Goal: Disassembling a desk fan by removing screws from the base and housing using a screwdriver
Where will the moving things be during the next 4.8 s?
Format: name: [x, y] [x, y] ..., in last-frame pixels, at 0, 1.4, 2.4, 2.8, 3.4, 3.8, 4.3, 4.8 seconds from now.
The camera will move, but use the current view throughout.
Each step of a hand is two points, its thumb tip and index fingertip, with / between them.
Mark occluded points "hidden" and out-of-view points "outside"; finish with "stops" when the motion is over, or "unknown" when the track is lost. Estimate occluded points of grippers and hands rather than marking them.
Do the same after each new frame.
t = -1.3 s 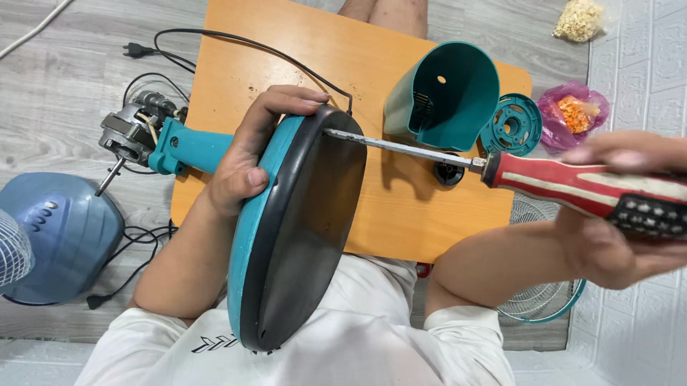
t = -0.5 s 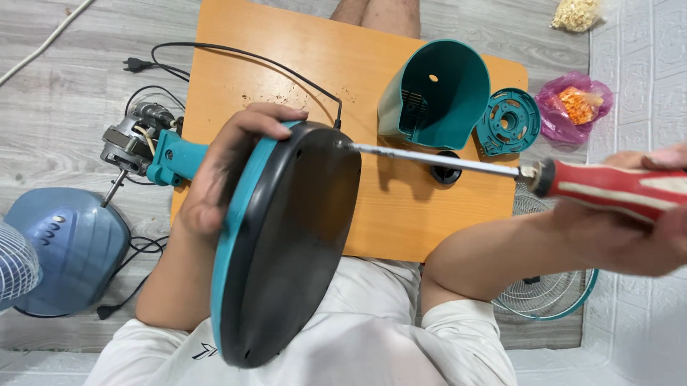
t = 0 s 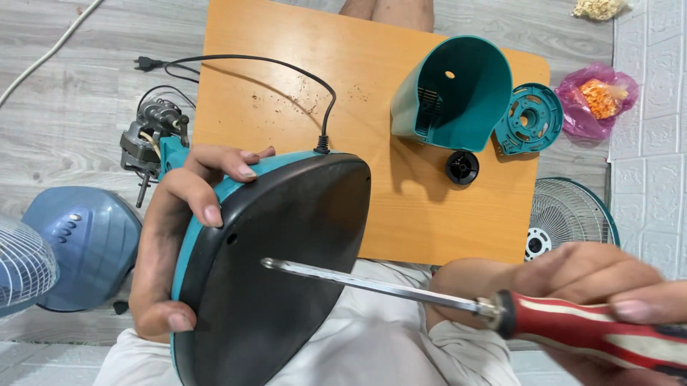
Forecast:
teal desk fan body with black base plate: [252, 252] [259, 268] [264, 264] [260, 262] [260, 254] [259, 258] [258, 256] [265, 246]
screwdriver with American flag handle: [505, 314] [447, 331] [489, 256] [485, 221] [486, 216] [491, 209] [495, 220] [483, 214]
left hand: [208, 300]/[216, 209] [234, 311]/[261, 210] [270, 259]/[300, 175] [268, 241]/[302, 158] [275, 229]/[305, 151] [268, 231]/[304, 155] [259, 208]/[279, 162] [289, 359]/[293, 216]
right hand: outside/[631, 317] outside/[555, 370] [571, 352]/[599, 340] [559, 283]/[673, 280] [548, 292]/[576, 290] [673, 279]/outside [614, 327]/outside [536, 270]/[631, 269]

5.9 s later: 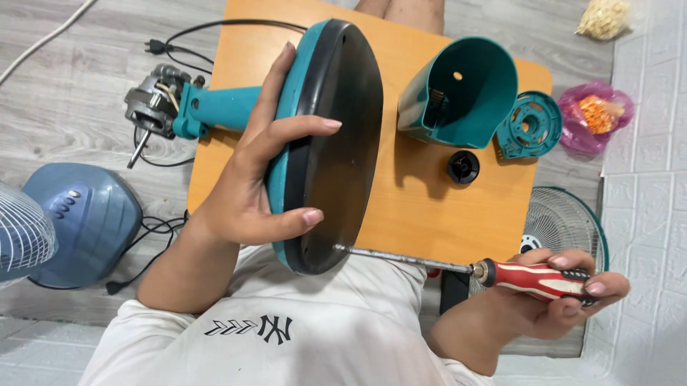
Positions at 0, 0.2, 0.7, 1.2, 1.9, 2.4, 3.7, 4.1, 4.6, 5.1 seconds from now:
teal desk fan body with black base plate: [301, 134] [301, 128] [310, 121] [302, 123] [291, 120] [293, 120] [287, 119] stops
screwdriver with American flag handle: [478, 271] [463, 279] [441, 291] [442, 345] [462, 338] [472, 338] [459, 287] [469, 319] [461, 304] [461, 293]
left hand: [320, 218]/[337, 135] [315, 225]/[327, 139] [316, 225]/[323, 137] [315, 223]/[319, 138] [299, 233]/[288, 174] [309, 230]/[301, 162] [303, 226]/[295, 152] stops
right hand: [576, 300]/[591, 290] [556, 305]/[569, 291] [536, 321]/[551, 310] [545, 357]/[511, 354] [565, 361]/[534, 336] [564, 346]/[537, 363] [574, 334]/[614, 254] [610, 356]/[599, 341] [534, 368]/[562, 346] [573, 355]/[614, 279]

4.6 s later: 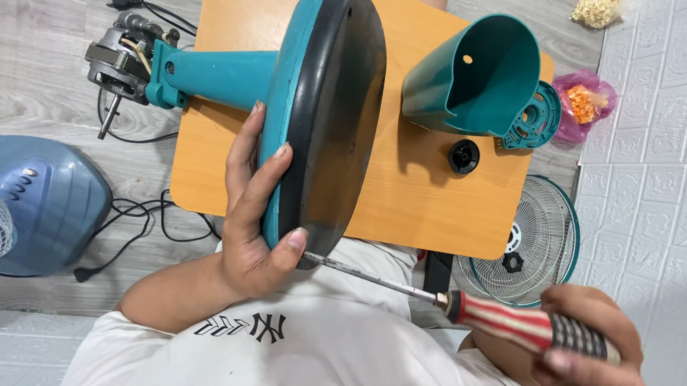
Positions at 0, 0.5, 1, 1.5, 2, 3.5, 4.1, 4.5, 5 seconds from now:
screwdriver with American flag handle: [456, 307] [456, 295] [452, 312] [456, 291] [455, 302] stops
right hand: [525, 371]/[555, 352] [568, 363]/[605, 286] [541, 364]/[567, 341] [518, 328]/[537, 344] [536, 358]/[586, 375] [535, 358]/[596, 348] [512, 349]/[592, 374] [507, 343]/[579, 366] [508, 339]/[582, 366]

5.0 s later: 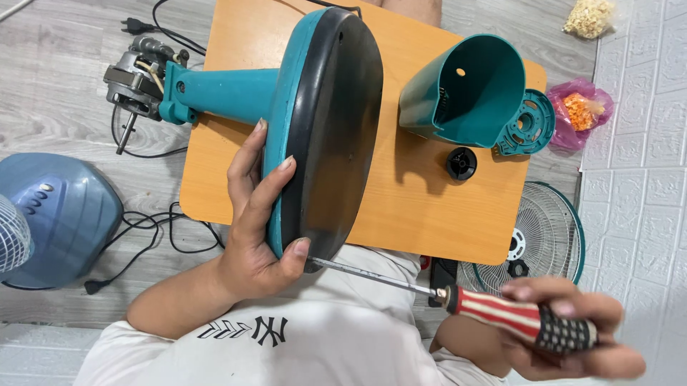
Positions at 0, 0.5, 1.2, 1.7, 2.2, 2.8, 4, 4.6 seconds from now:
screwdriver with American flag handle: [453, 299] [459, 287] [489, 254] [484, 269] [463, 270] [456, 259] [415, 189] [400, 184]
small silver screw: hidden [310, 254] [360, 210] [346, 243] [326, 252] [323, 239] [315, 237] [312, 238]
left hand: [307, 243]/[296, 164] [308, 244]/[297, 164] [308, 246]/[325, 221] [342, 264]/[324, 215] [330, 260]/[327, 224] [326, 246]/[327, 229] [318, 243]/[321, 230] [316, 242]/[319, 229]
right hand: [507, 337]/[580, 361] [535, 327]/[583, 324] [562, 292]/[598, 291] [559, 298]/[592, 292] [543, 298]/[576, 289] [536, 288]/[567, 279] [420, 230]/[424, 239] [380, 221]/[391, 221]

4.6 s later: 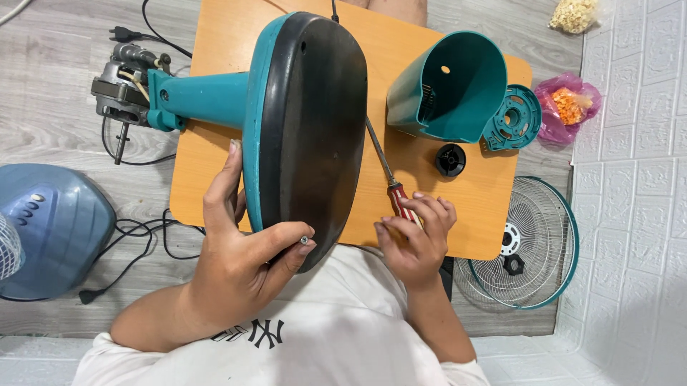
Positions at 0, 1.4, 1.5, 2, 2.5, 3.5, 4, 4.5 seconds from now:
teal desk fan body with black base plate: [274, 125] [282, 126] [282, 124] [279, 122] [275, 121] [275, 131] [284, 130] [285, 134]
small silver screw: [305, 240] [309, 244] [308, 243] [388, 230] [453, 165] hidden hidden hidden
left hand: [309, 244]/[311, 231] [315, 253]/[312, 233] [314, 254]/[311, 229] [312, 249]/[304, 236] [302, 246]/[302, 236] [304, 247]/[305, 199] [304, 247]/[264, 183] [307, 253]/[266, 197]
right hand: [374, 222]/[385, 221] [309, 243]/[312, 243] [314, 237]/[314, 240] [392, 217]/[397, 227] [453, 173]/[460, 169] [365, 207]/[385, 181] [310, 257]/[323, 214] [279, 185]/[253, 144]

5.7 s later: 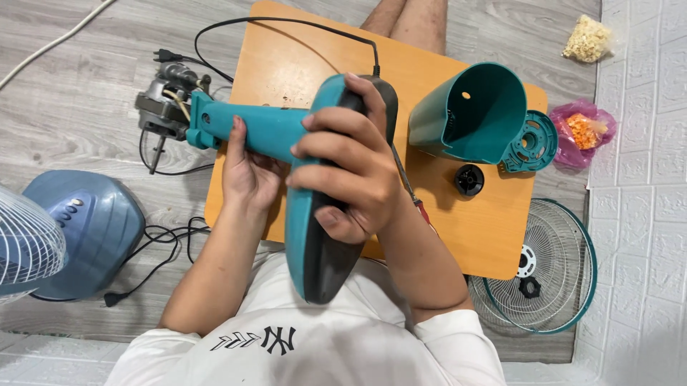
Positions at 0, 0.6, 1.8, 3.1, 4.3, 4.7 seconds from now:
teal desk fan body with black base plate: [308, 163] [353, 215] [357, 214] [368, 206] [369, 211] [366, 212]
screwdriver with American flag handle: [415, 200] hidden hidden [422, 205] [533, 218] [559, 231]
left hand: [234, 123]/[260, 118] [266, 185]/[266, 165] [362, 203]/[367, 139] [374, 217]/[412, 123] [376, 227]/[413, 134] [375, 231]/[411, 137]
right hand: [314, 213]/[292, 185] [410, 301]/[355, 262] [407, 261]/[354, 235] [420, 239]/[438, 214] [630, 264]/[654, 245] [657, 310]/outside

